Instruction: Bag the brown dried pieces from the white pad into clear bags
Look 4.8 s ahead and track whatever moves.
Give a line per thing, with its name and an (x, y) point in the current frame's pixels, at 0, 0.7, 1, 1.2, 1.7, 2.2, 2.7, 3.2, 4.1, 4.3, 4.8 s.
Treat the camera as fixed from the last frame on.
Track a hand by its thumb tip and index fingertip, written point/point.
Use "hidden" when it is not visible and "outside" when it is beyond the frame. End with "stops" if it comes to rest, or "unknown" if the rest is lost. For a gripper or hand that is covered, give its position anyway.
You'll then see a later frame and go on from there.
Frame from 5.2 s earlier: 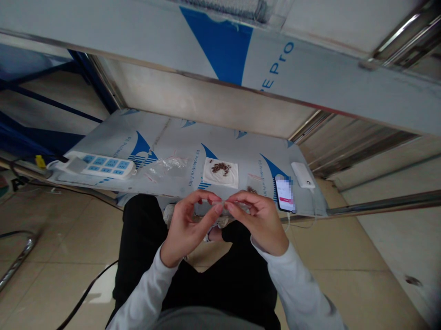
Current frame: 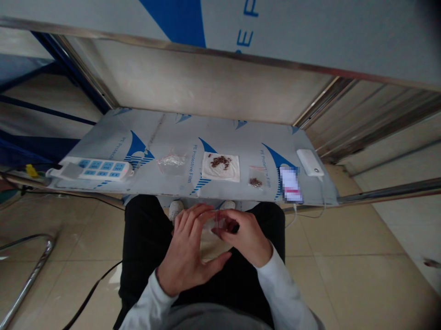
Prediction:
small clear zip bag: (215, 225) (187, 222) (183, 220) (184, 219) (184, 215) (210, 211) (209, 211) (190, 206) (208, 213) (210, 221) (210, 226)
pinch of brown dried pieces: hidden hidden hidden (228, 165) (230, 163) (214, 203) hidden hidden hidden hidden hidden
left hand: (224, 248)/(219, 219) (201, 226)/(191, 215) (197, 222)/(188, 213) (198, 221)/(189, 212) (197, 215)/(190, 207) (220, 210)/(214, 201) (217, 208)/(209, 200) (200, 205)/(192, 199) (222, 215)/(210, 198) (227, 227)/(211, 197) (205, 216)/(206, 215)
right hand: (214, 230)/(211, 219) (225, 168)/(222, 166) (227, 166)/(223, 165) (228, 167)/(225, 166) (230, 165)/(227, 165) (208, 210)/(202, 208) (212, 196)/(209, 194) (230, 162)/(226, 161) (204, 223)/(202, 207) (219, 221)/(219, 217) (228, 222)/(224, 210)

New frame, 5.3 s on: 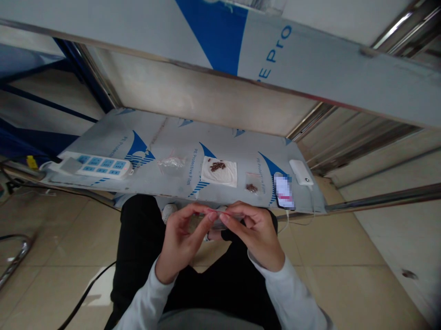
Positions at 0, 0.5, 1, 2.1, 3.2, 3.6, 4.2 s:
small clear zip bag: (218, 221) (222, 222) (227, 223) (237, 231) (253, 180) stops
small clear zip bag: hidden hidden hidden hidden (187, 187) (201, 201) (207, 211)
left hand: (214, 217)/(214, 216) (218, 218)/(217, 218) (227, 221)/(226, 220) (230, 219)/(233, 221) (184, 178)/(182, 178) (201, 194)/(202, 193) (207, 218)/(210, 217)
right hand: (223, 222)/(222, 219) (230, 221)/(228, 217) (233, 223)/(231, 220) (242, 220)/(235, 221) (223, 187)/(217, 183) (206, 194)/(203, 190) (208, 217)/(208, 211)

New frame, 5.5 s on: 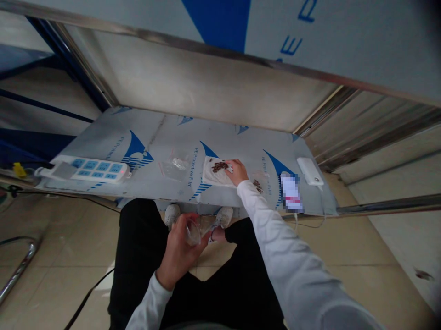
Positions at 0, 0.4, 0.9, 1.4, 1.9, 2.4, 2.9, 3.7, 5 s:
small clear zip bag: (196, 231) (184, 230) (182, 230) (180, 228) (211, 212) (208, 216) (188, 214) (199, 221) (231, 236)
pinch of brown dried pieces: hidden hidden (223, 164) (230, 162) (212, 204) hidden hidden hidden hidden
left hand: (207, 232)/(197, 219) (194, 229)/(186, 219) (192, 229)/(186, 219) (192, 226)/(185, 216) (221, 210)/(217, 197) (218, 212)/(211, 202) (201, 211)/(192, 204) (209, 220)/(205, 208) (224, 234)/(222, 233)
right hand: (227, 171)/(224, 164) (226, 168)/(222, 167) (227, 167)/(224, 166) (226, 163)/(226, 162) (215, 210)/(213, 204) (214, 203)/(208, 201) (222, 172)/(220, 173) (199, 222)/(197, 221) (235, 241)/(232, 236)

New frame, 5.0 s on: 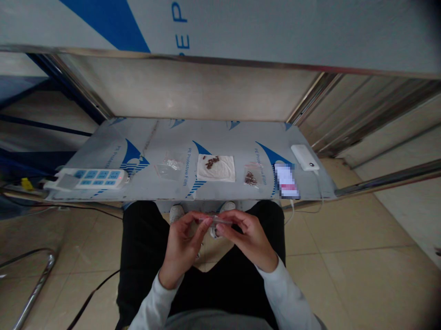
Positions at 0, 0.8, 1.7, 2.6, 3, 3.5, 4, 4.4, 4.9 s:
small clear zip bag: (216, 223) (224, 217) (230, 201) (253, 171) stops
small clear zip bag: hidden hidden hidden hidden (161, 171) (176, 172) (183, 207) (206, 229) (182, 232)
left hand: (210, 222)/(210, 222) (219, 213)/(219, 214) (227, 193)/(226, 194) (169, 172)/(163, 169) (158, 171)/(155, 171) (174, 176)/(170, 174) (188, 229)/(189, 214) (207, 234)/(212, 213) (189, 232)/(183, 222)
right hand: (219, 227)/(217, 223) (230, 215)/(229, 217) (232, 194)/(232, 196) (259, 163)/(261, 160) (265, 164)/(272, 158) (179, 174)/(177, 170) (198, 208)/(190, 209) (201, 238)/(195, 236) (211, 166)/(205, 165)

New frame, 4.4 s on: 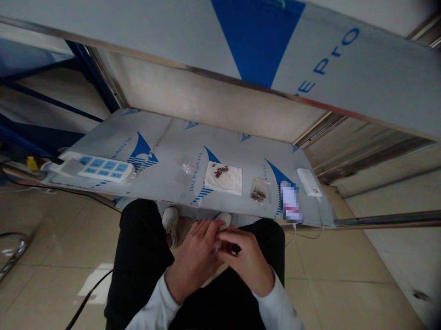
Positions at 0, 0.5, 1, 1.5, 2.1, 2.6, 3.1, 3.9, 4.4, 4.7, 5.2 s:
small clear zip bag: (219, 244) (189, 241) (187, 227) (222, 220) (204, 214) (193, 213) (191, 216) (201, 221) (222, 234) (232, 245) (229, 234)
pinch of brown dried pieces: hidden (219, 173) (224, 170) (223, 214) hidden hidden hidden hidden hidden hidden hidden
left hand: (217, 248)/(225, 227) (196, 242)/(191, 231) (197, 227)/(191, 216) (230, 221)/(226, 211) (213, 213)/(206, 205) (202, 212)/(194, 205) (201, 214)/(194, 208) (212, 220)/(207, 210) (236, 242)/(224, 214) (219, 230)/(220, 225) (222, 231)/(221, 228)
right hand: (215, 253)/(210, 250) (220, 175)/(214, 173) (222, 172)/(219, 170) (225, 219)/(220, 213) (218, 187)/(214, 186) (217, 176)/(216, 176) (221, 178)/(217, 174) (206, 223)/(199, 218) (229, 243)/(222, 242) (244, 239)/(241, 237) (237, 233)/(235, 230)

